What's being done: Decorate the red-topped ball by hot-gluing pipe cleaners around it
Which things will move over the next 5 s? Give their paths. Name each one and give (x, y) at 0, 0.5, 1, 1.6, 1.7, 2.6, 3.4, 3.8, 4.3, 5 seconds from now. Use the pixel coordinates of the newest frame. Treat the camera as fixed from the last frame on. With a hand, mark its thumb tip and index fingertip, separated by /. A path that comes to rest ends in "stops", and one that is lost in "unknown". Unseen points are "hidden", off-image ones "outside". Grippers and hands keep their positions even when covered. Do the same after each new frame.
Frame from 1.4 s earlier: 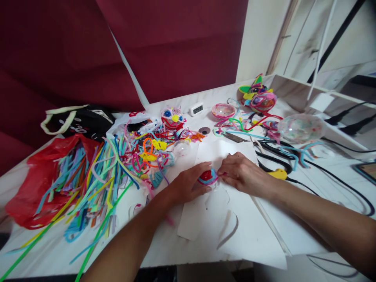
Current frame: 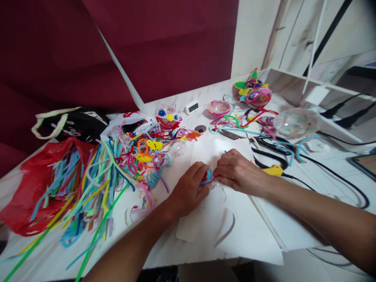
magenta pipe cleaner: (213, 179) (213, 180) (223, 178) (223, 178) (223, 178) (214, 183) stops
yellow hot glue gun: (273, 171) (273, 171) (242, 174) (239, 170) (240, 169) (255, 182) (253, 186) (252, 189) (251, 188) (249, 182)
right hand: (214, 180)/(216, 180) (214, 180)/(214, 180) (234, 166)/(227, 167) (251, 175)/(242, 167) (250, 176)/(244, 169) (253, 191)/(240, 183) (250, 192)/(238, 186) (252, 193)/(242, 190) (250, 193)/(251, 196) (250, 189)/(244, 187)

